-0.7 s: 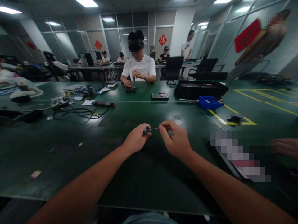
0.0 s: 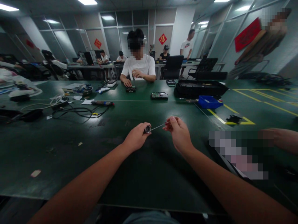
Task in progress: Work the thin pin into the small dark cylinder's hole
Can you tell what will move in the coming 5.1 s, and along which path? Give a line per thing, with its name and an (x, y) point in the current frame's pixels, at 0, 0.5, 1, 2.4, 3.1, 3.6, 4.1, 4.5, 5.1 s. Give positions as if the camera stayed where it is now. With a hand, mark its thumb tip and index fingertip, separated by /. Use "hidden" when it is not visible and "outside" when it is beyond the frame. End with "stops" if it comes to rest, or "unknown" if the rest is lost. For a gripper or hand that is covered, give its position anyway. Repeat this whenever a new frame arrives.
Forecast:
thin red-handled screwdriver pin: (164, 125) (161, 125) (159, 128) (156, 128) (159, 126) (160, 127) (170, 128) (164, 132) (161, 132)
right hand: (171, 116)/(167, 120) (164, 121)/(163, 123) (160, 125)/(158, 125) (158, 128)/(156, 127) (164, 120)/(161, 123) (164, 122)/(162, 124) (164, 120)/(164, 126) (157, 131)/(161, 135) (154, 133)/(152, 132)

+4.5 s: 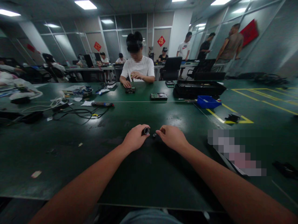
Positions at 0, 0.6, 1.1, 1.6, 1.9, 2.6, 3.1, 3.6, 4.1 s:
thin red-handled screwdriver pin: (163, 131) (160, 132) (159, 133) (161, 129) (159, 127) (159, 124) (159, 127) (157, 127) (161, 124)
small round metal insert: (155, 135) (153, 133) (148, 133) (150, 132) hidden hidden hidden hidden hidden
left hand: (148, 135)/(150, 129) (148, 135)/(150, 129) (151, 136)/(156, 132) (152, 136)/(156, 132) (150, 132)/(151, 127) (150, 132)/(150, 126) (149, 132)/(150, 126) (149, 133)/(150, 128) (149, 132)/(151, 128)
right hand: (157, 130)/(160, 134) (154, 132)/(151, 131) (151, 134)/(148, 133) (154, 129)/(154, 128) (155, 128)/(152, 126) (162, 122)/(160, 119) (158, 124)/(166, 132) (158, 127)/(156, 126) (166, 117)/(163, 121)

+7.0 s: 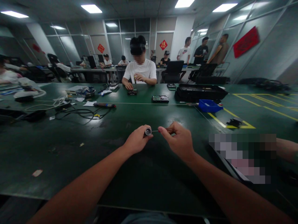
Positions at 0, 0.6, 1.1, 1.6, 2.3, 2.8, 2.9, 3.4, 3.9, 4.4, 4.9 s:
thin red-handled screwdriver pin: (161, 130) (158, 131) (159, 131) (160, 128) (169, 122) (169, 128) (167, 129) (161, 133) (159, 136) (159, 131) (165, 129)
small round metal insert: hidden hidden hidden hidden (170, 133) (167, 131) (165, 132) (153, 133) (150, 135) hidden hidden
left hand: (152, 136)/(152, 132) (150, 134)/(149, 132) (150, 135)/(150, 132) (151, 135)/(151, 133) (150, 135)/(150, 133) (151, 137)/(150, 134) (151, 137)/(150, 134) (151, 136)/(151, 134) (154, 138)/(157, 135) (153, 139)/(156, 136) (147, 134)/(149, 129)
right hand: (161, 127)/(169, 134) (159, 134)/(157, 133) (159, 132)/(157, 126) (164, 124)/(161, 125) (175, 117)/(172, 120) (167, 129)/(168, 132) (167, 130)/(167, 132) (155, 135)/(152, 132) (154, 135)/(150, 133) (154, 134)/(155, 131) (165, 125)/(161, 124)

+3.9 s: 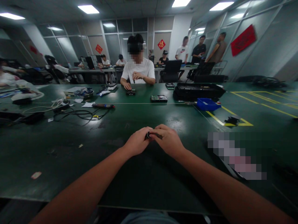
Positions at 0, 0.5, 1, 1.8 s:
small dark cylinder with silver rim: (148, 135) (149, 135) (144, 130) (145, 130)
thin red-handled screwdriver pin: (158, 135) (157, 131) (163, 128) (159, 127)
left hand: (153, 138)/(156, 135) (152, 138)/(155, 135) (146, 133)/(147, 129) (148, 134)/(149, 130)
right hand: (152, 135)/(149, 132) (152, 133)/(154, 131) (162, 124)/(159, 123) (163, 124)/(160, 124)

